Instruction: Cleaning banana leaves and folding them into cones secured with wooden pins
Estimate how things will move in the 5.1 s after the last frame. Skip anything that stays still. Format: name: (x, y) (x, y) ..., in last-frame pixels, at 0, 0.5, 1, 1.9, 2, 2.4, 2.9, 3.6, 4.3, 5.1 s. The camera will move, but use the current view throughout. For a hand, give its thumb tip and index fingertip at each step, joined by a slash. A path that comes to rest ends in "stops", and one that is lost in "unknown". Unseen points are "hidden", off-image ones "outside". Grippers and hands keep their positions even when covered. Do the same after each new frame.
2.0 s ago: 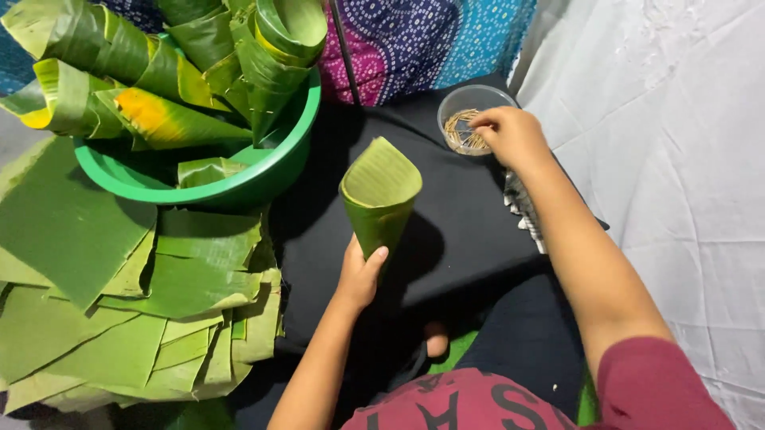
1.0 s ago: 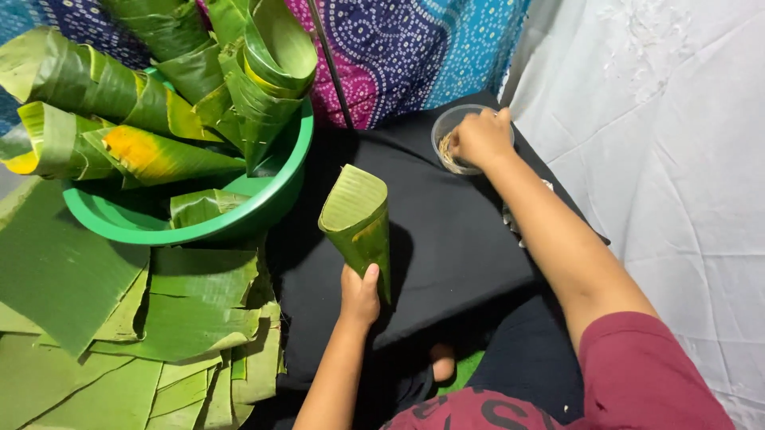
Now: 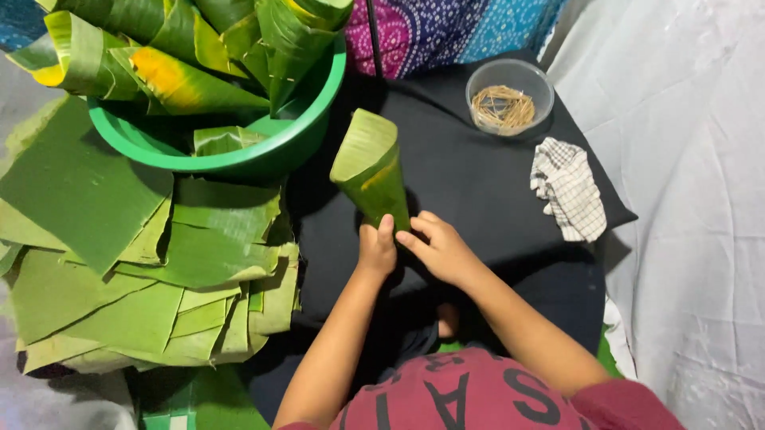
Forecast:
banana leaf cone: (373, 177) (387, 219) (380, 218) (383, 227) (385, 228) (397, 229) (395, 226) (390, 226) (378, 232) (374, 101)
left hand: (387, 208)/(400, 223) (393, 249)/(389, 209) (401, 246)/(400, 223) (404, 249)/(410, 227) (412, 252)/(414, 231) (411, 250)/(409, 232) (403, 246)/(397, 227) (398, 246)/(394, 228) (394, 256)/(385, 222) (365, 161)/(295, 103)
right hand: (402, 231)/(410, 240) (438, 237)/(437, 242) (422, 241)/(420, 231) (424, 252)/(420, 250) (425, 256)/(420, 257) (421, 254)/(414, 256) (415, 253)/(409, 255) (411, 256)/(410, 252) (411, 263)/(418, 240) (402, 152)/(445, 85)

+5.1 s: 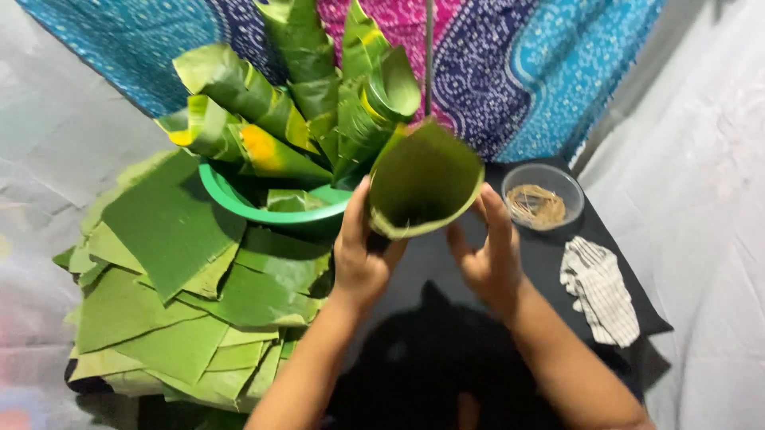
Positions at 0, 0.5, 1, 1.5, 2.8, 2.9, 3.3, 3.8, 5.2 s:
banana leaf cone: (424, 182) (424, 33) (405, 57) (396, 69) (389, 70) stops
flat rectangular banana leaf: (132, 311) (132, 311) (132, 311) (132, 311) (131, 284) (174, 269) (302, 275) (478, 281) (484, 301)
white checkered cloth: (599, 290) (599, 290) (599, 290) (599, 290) (599, 290) (599, 290) (599, 290) (599, 290) (525, 234)
left hand: (411, 228)/(363, 178) (391, 81)/outside (383, 96)/(384, 37) (377, 98)/(377, 47) (101, 371)/(87, 364) (107, 366)/(66, 370) (178, 326)/(148, 301) (409, 286)/(401, 248) (424, 315)/(408, 282)
right hand: (443, 224)/(484, 176) (421, 83)/(446, 46) (402, 111)/(417, 69) (387, 120)/(405, 75) (184, 303)/(170, 304) (193, 265)/(182, 263) (340, 190)/(336, 192) (587, 243)/(581, 228) (525, 247)/(535, 235)

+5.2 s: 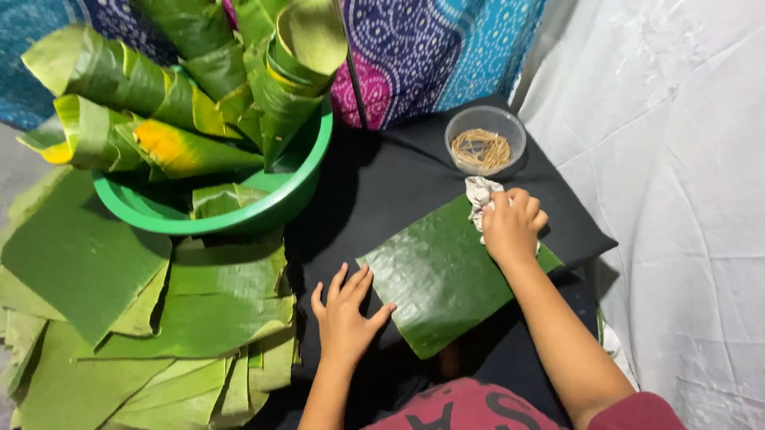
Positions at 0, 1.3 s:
flat rectangular banana leaf: (452, 272) (476, 262)
white checkered cloth: (483, 201) (393, 283)
right hand: (485, 213)/(493, 199) (399, 296)/(390, 270)

